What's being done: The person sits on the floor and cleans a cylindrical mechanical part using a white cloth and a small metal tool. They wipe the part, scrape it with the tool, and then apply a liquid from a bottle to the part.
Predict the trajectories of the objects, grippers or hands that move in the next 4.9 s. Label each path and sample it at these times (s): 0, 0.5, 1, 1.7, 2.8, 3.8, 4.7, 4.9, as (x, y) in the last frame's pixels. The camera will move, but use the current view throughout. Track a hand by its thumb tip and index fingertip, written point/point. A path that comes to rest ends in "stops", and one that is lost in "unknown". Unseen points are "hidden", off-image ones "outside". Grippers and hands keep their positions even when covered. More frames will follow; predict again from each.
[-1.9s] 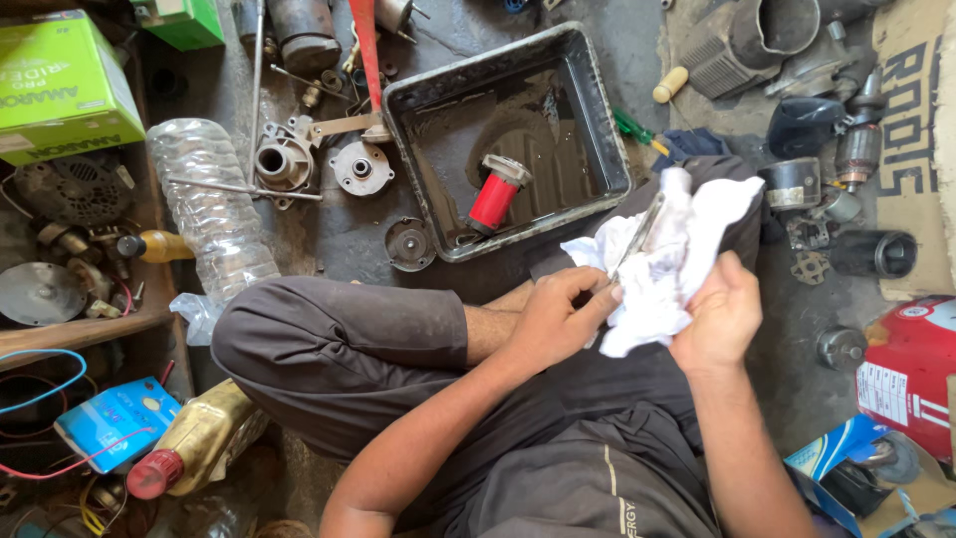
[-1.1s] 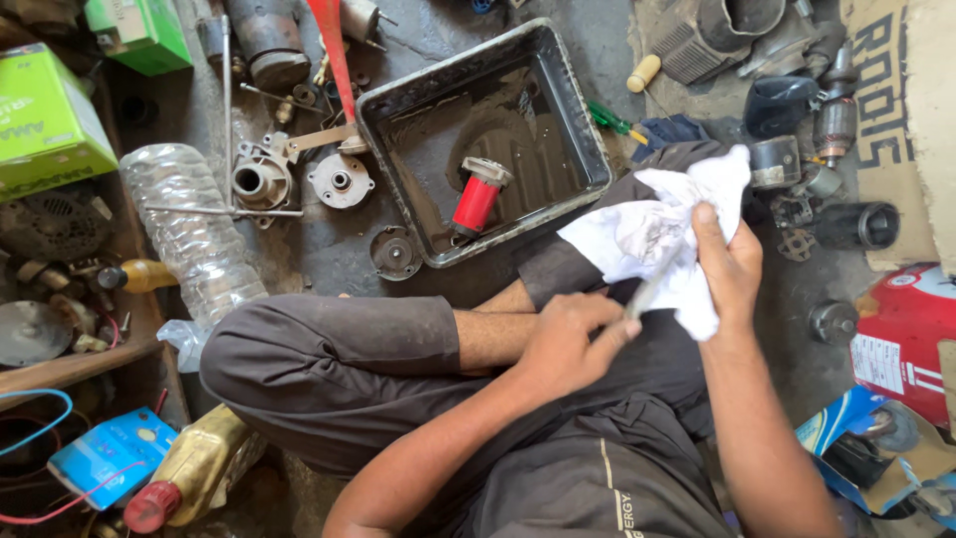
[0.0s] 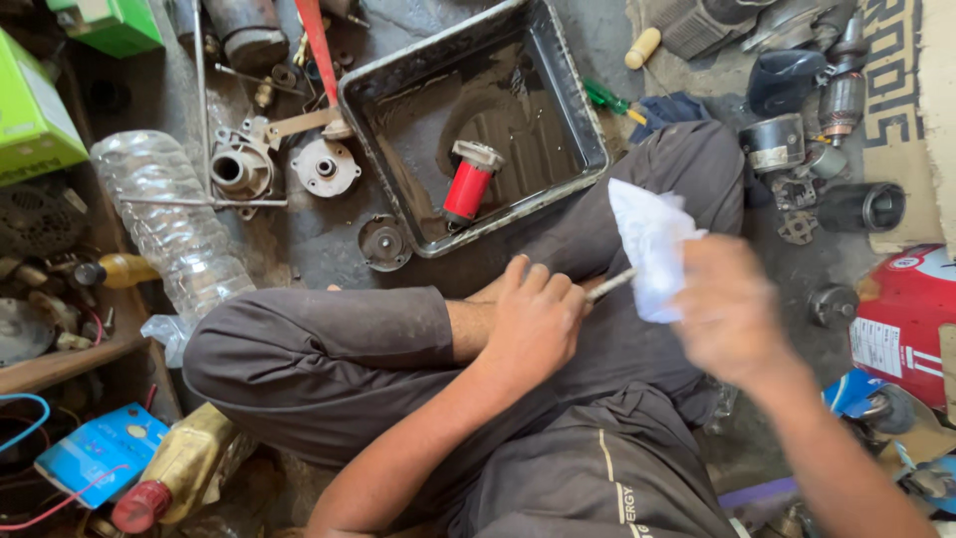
white cloth: (653, 247) (653, 268) (673, 269) (623, 270) (784, 282) hidden hidden hidden
small toothbrush-like cleaning tool: (609, 285) (596, 306) (571, 325) (537, 352) hidden (566, 153) (544, 155) (545, 153)
left hand: (584, 309)/(573, 305) (568, 324)/(558, 316) (570, 328)/(565, 315) (574, 321)/(583, 336) (622, 220)/(597, 172) (737, 326)/(747, 304) (751, 345)/(764, 312) (750, 349)/(766, 313)
right hand: (676, 299)/(672, 302) (654, 302)/(650, 287) (586, 324)/(582, 303) (608, 333)/(587, 307) (814, 262)/(817, 236) (589, 163)/(586, 141) (559, 156)/(552, 147) (559, 154)/(552, 145)

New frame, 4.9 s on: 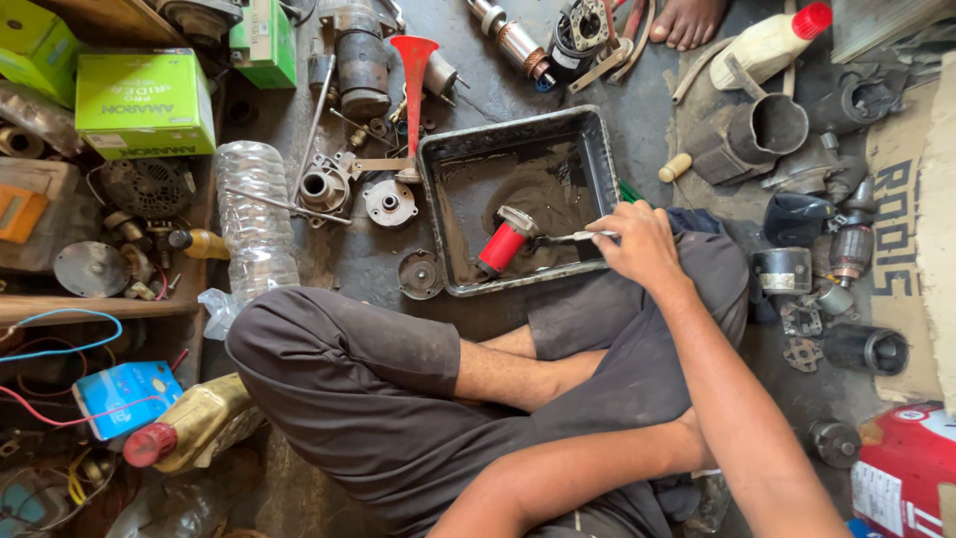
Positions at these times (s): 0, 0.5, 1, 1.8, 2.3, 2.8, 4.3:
small toothbrush-like cleaning tool: (583, 236) (571, 246) (578, 236) (577, 241) (582, 235) (593, 223) (536, 219)
red cylindrical motor part with metal end: (506, 241) (506, 241) (506, 241) (513, 223) (513, 218) (520, 219) (516, 204)
left hand: (745, 464)/(763, 431) (739, 473)/(760, 433) (671, 457)/(679, 430) (526, 236)/(499, 204) (528, 241)/(490, 190) (541, 243)/(508, 189) (542, 238)/(523, 188)
right hand: (594, 239)/(590, 231) (589, 247)/(584, 241) (594, 239)/(591, 233) (592, 247)/(589, 237) (597, 238)/(597, 230) (608, 237)/(611, 223) (546, 257)/(546, 246)

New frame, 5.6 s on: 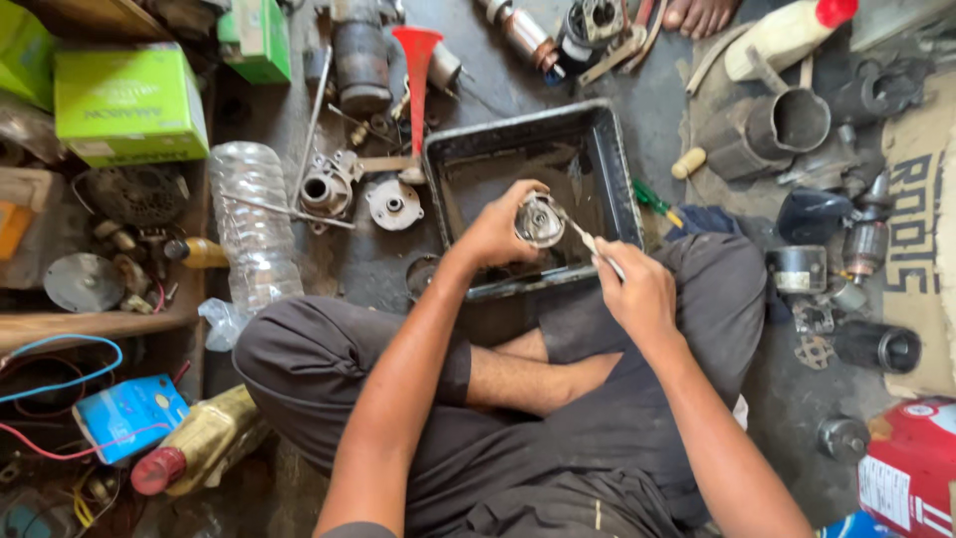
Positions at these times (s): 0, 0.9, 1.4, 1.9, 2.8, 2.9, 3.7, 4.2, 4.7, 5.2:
small toothbrush-like cleaning tool: (587, 239) (606, 227) (576, 253) (567, 247) (592, 264) (620, 252) (598, 238) (582, 228) (589, 207) (601, 214)
left hand: (540, 251)/(540, 184) (552, 249)/(545, 196) (555, 242)/(544, 190) (557, 244)/(547, 192) (558, 256)/(539, 187) (556, 264)/(539, 196) (561, 246)/(545, 189) (561, 245)/(550, 193) (557, 256)/(560, 202) (557, 257)/(561, 202)
right hand: (598, 255)/(599, 241) (620, 239)/(623, 231) (583, 259)/(584, 248) (573, 258)/(575, 247) (600, 270)/(605, 262) (626, 264)/(632, 261) (616, 249)/(619, 242) (594, 238)/(597, 232) (613, 207)/(610, 196) (612, 221)/(605, 208)

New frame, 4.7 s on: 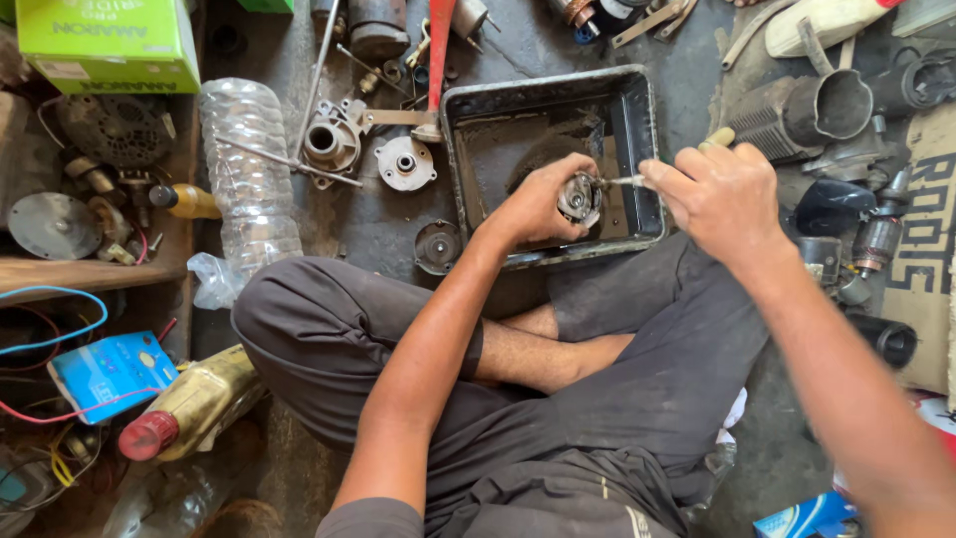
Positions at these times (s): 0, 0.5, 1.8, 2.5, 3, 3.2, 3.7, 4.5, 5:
small toothbrush-like cleaning tool: (627, 181) (636, 189) (629, 210) (610, 202) (608, 218) (605, 208) (612, 222) (633, 221) (619, 223)
left hand: (581, 230)/(590, 172) (581, 232)/(590, 173) (580, 229)/(592, 173) (581, 222)/(583, 167) (582, 221)/(580, 165) (586, 221)/(583, 163) (582, 224)/(583, 168) (584, 227)/(575, 147) (583, 219)/(568, 156)
right hand: (653, 182)/(652, 170) (649, 198)/(641, 183) (644, 223)/(639, 207) (625, 222)/(623, 203) (618, 234)/(619, 216) (618, 223)/(618, 205) (619, 236)/(620, 220) (636, 223)/(645, 223) (620, 220)/(628, 210)

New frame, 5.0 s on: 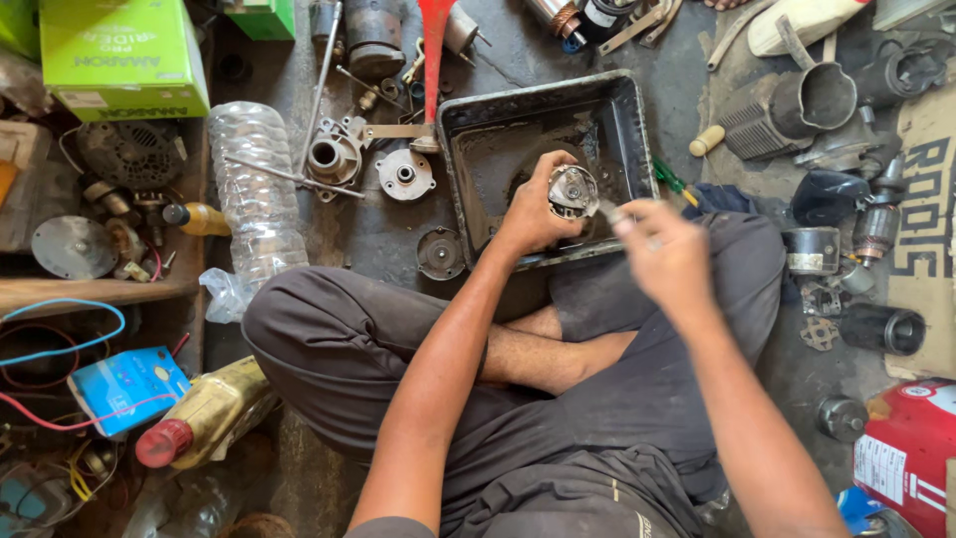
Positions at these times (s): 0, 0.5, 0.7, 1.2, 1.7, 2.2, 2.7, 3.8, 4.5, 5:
small toothbrush-like cleaning tool: (620, 221) (610, 225) (608, 226) (618, 215) (615, 224) (614, 225) (616, 221) (640, 219) (631, 224) (622, 220)
right hand: (621, 219)/(628, 209) (606, 221)/(611, 209) (603, 218)/(606, 208) (616, 215)/(618, 203) (604, 214)/(607, 204) (613, 227)/(614, 215) (619, 227)/(622, 215) (648, 228)/(654, 219) (635, 229)/(637, 215) (622, 221)/(625, 209)

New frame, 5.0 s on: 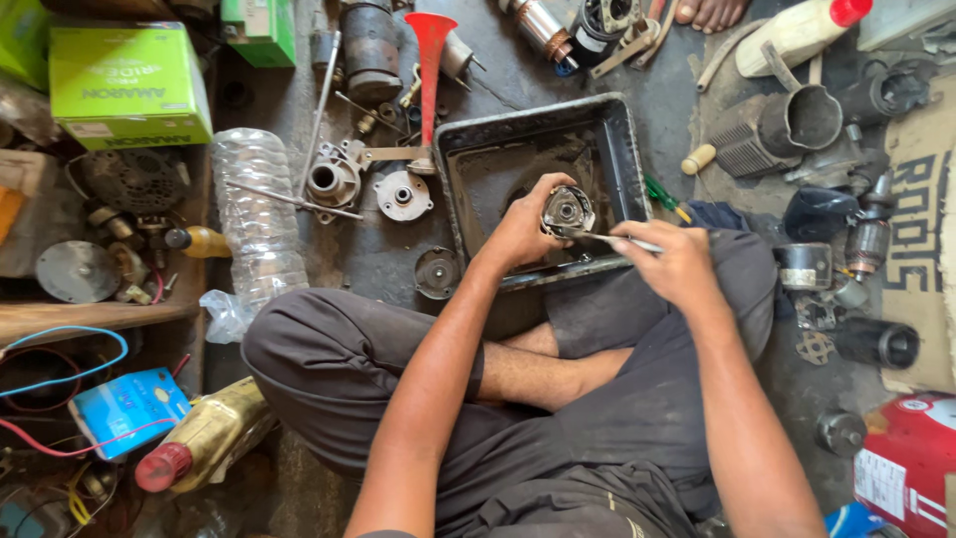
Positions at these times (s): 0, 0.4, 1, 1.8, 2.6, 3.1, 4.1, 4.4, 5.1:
small toothbrush-like cleaning tool: (615, 241) (604, 242) (644, 229) (613, 217) (616, 226) (608, 227) (606, 219) (642, 220) (636, 217)
left hand: (572, 244)/(570, 180) (572, 247)/(571, 185) (580, 244)/(567, 180) (587, 228)/(568, 180) (584, 226)/(569, 178) (584, 232)/(569, 183) (579, 246)/(569, 181) (581, 241)/(554, 174) (585, 233)/(557, 176)
right hand: (616, 241)/(618, 229) (610, 249)/(612, 238) (648, 235)/(653, 225) (622, 227)/(626, 215) (623, 230)/(622, 216) (618, 237)/(621, 223) (614, 231)/(618, 218) (648, 227)/(654, 219) (637, 219)/(643, 211)

